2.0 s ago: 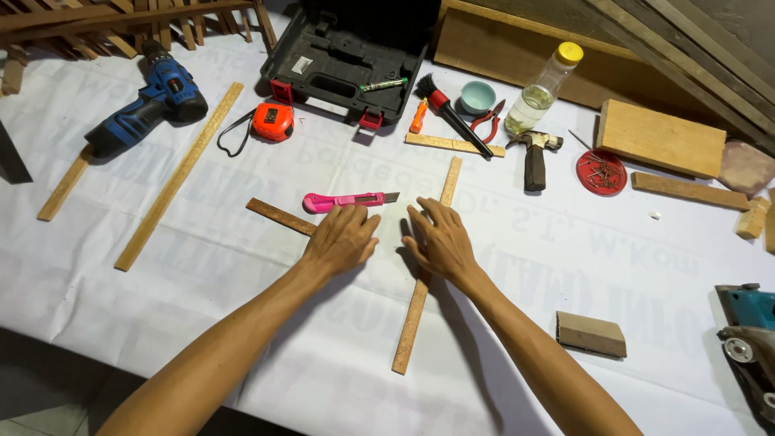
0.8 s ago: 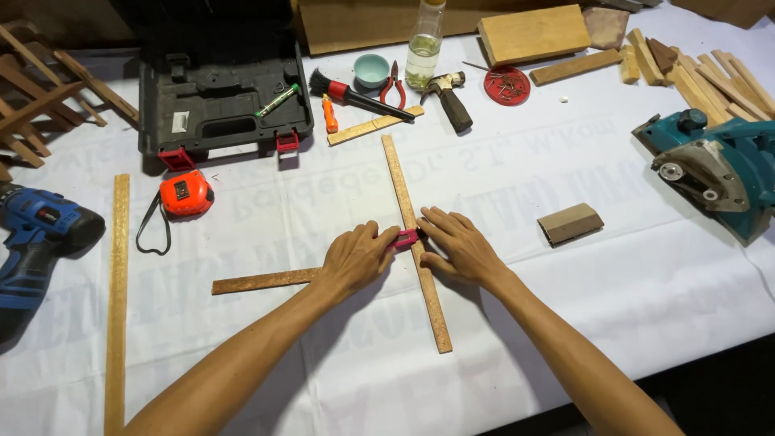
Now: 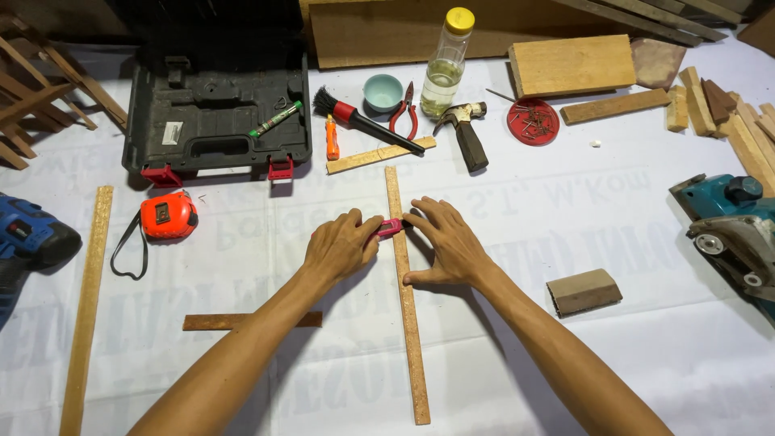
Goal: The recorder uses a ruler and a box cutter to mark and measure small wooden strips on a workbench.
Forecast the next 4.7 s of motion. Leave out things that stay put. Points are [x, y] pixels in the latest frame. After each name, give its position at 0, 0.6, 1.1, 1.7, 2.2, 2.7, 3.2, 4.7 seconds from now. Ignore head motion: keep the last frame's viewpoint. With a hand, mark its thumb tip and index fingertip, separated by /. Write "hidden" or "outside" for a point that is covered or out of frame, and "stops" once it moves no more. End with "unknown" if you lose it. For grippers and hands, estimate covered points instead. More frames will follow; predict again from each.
pink box cutter: [367, 235] [370, 268] [361, 222] [371, 248] [361, 268] [359, 233] [361, 217] [358, 226]
left hand: [375, 239]/[378, 222] [389, 276]/[395, 249] [376, 236]/[388, 206] [387, 252]/[392, 228] [394, 270]/[398, 248] [390, 235]/[391, 218] [390, 216]/[394, 198] [390, 231]/[390, 212]
right hand: [401, 285]/[404, 215] [406, 276]/[413, 247] [401, 286]/[404, 203] [407, 274]/[410, 226] [403, 282]/[417, 244] [399, 282]/[412, 204] [399, 274]/[418, 192] [396, 265]/[414, 187]

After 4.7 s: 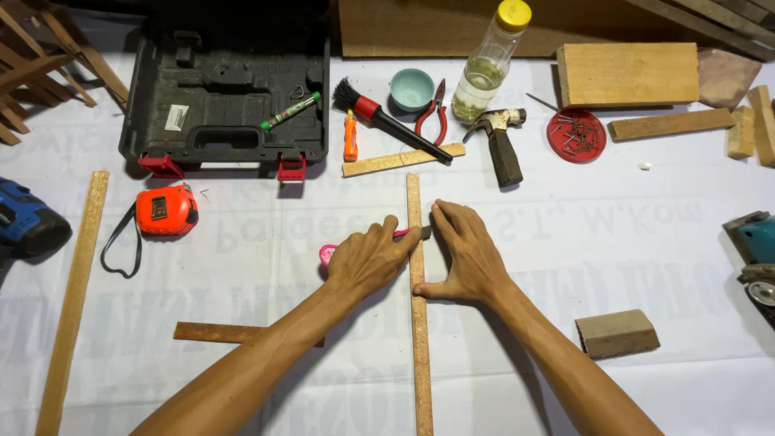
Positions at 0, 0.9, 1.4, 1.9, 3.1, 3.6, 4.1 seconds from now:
pink box cutter: [374, 243] [369, 217] [369, 222] [367, 308] [312, 303] stops
long thin reddish wooden strip: [419, 306] [419, 306] [419, 306] [419, 306] [429, 311] [445, 311] [474, 263]
left hand: [408, 251]/[410, 230] [400, 222]/[409, 196] [399, 225]/[406, 203] [405, 306]/[410, 284] [399, 227]/[402, 210] [390, 219]/[392, 199] [344, 265]/[341, 257]
right hand: [412, 290]/[439, 206] [415, 298]/[429, 198] [414, 302]/[426, 201] [426, 307]/[428, 284] [410, 247]/[434, 224] [400, 238]/[407, 213] [387, 278]/[376, 262]

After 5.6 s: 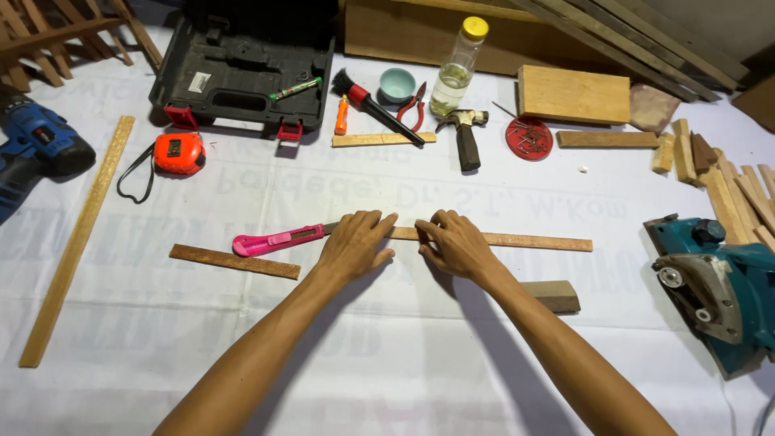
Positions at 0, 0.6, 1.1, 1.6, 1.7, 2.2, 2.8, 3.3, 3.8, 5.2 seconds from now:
short thick wooden slat: [607, 139] [607, 139] [607, 139] [606, 120] [604, 121] [617, 114] [426, 181] [332, 264] [379, 235] [387, 237]
left hand: [390, 256]/[393, 216] [491, 240]/[508, 209] [594, 143]/[595, 109] [589, 130]/[582, 119] [584, 124]/[579, 118] [589, 125]/[590, 107] [419, 221]/[402, 197] [327, 312]/[308, 281] [384, 274]/[366, 259] [392, 268]/[383, 255]
right hand: [422, 249]/[418, 225] [562, 253]/[567, 217] [634, 167]/[644, 132] [638, 128]/[634, 109] [637, 129]/[633, 111] [656, 118]/[656, 94] [473, 172]/[455, 145] [372, 246]/[353, 219] [409, 244]/[406, 220] [402, 238]/[397, 225]

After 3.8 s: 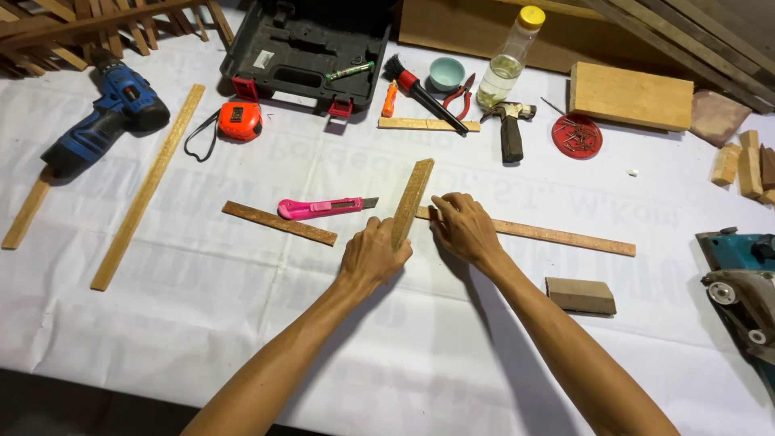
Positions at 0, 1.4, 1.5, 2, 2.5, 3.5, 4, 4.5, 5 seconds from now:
pink box cutter: [327, 207] [327, 207] [327, 207] [328, 206] [328, 212] [400, 230] [397, 227] [407, 222] [413, 224]
long thin reddish wooden strip: [518, 230] [512, 230] [513, 229] [502, 231] [502, 231] [515, 233] [517, 229] stops
short thick wooden slat: [407, 210] [414, 215] [415, 213] [417, 225] stops
left hand: [406, 244]/[391, 229] [416, 241]/[408, 229] [417, 241]/[408, 227] [353, 230]/[351, 205] [338, 216]/[329, 205] [404, 221]/[404, 224] [404, 217]/[403, 221] [412, 215]/[406, 216] [419, 221]/[409, 220]
right hand: [434, 222]/[434, 198] [428, 214]/[424, 201] [428, 215]/[425, 201] [388, 211]/[384, 189] [357, 212]/[351, 200] [417, 212]/[421, 205] [422, 206]/[421, 201] stops

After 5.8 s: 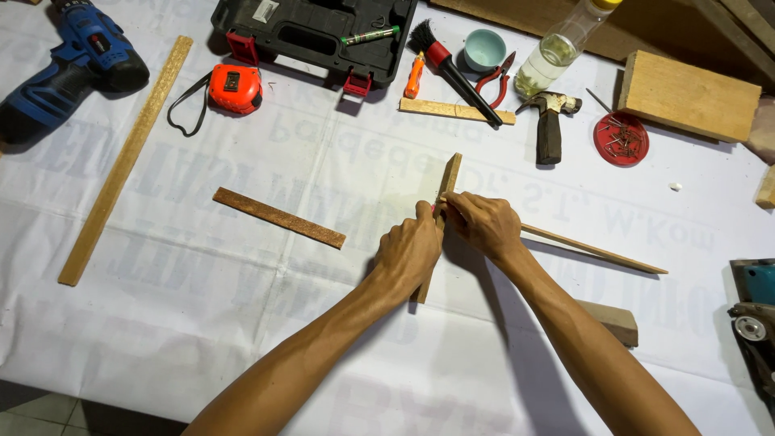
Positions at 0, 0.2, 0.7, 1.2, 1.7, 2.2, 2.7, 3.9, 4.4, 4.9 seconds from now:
pink box cutter: [427, 222] [427, 221] [427, 223] [427, 221] [404, 216] [376, 213] [379, 210] [381, 210] stops
left hand: [439, 228]/[426, 224] [436, 229]/[425, 226] [437, 231]/[425, 230] [436, 225]/[426, 225] [417, 211]/[410, 224] [423, 225]/[393, 216] [426, 224]/[396, 217] [425, 222]/[400, 214] [427, 219]/[406, 211] [428, 216]/[406, 210]
right hand: [445, 208]/[445, 196] [446, 209]/[445, 196] [445, 209]/[445, 196] [441, 211]/[442, 198] [441, 208]/[440, 199] [443, 219]/[447, 204] [437, 224]/[452, 208] [438, 221]/[451, 211] stops

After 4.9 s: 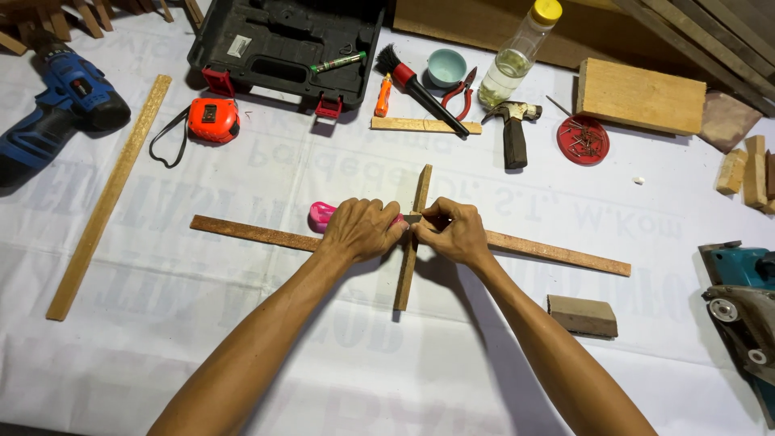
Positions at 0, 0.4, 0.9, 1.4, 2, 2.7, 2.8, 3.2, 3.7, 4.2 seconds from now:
pink box cutter: [363, 218] [363, 219] [363, 225] [359, 223] [298, 181] stops
left hand: [406, 225]/[385, 221] [408, 220]/[385, 219] [407, 226]/[386, 227] [402, 224]/[382, 220] [323, 182]/[318, 168] [323, 184]/[322, 169] [324, 191]/[323, 176] [375, 229]/[367, 220] [416, 260]/[398, 238] [416, 252]/[405, 237]
right hand: [417, 226]/[428, 221] [417, 218]/[430, 212] [417, 224]/[430, 214] [415, 223]/[428, 215] [347, 209]/[347, 163] [349, 204]/[355, 163] [357, 204]/[361, 164] [415, 225]/[410, 195] [446, 232]/[442, 220] [447, 230]/[438, 220]

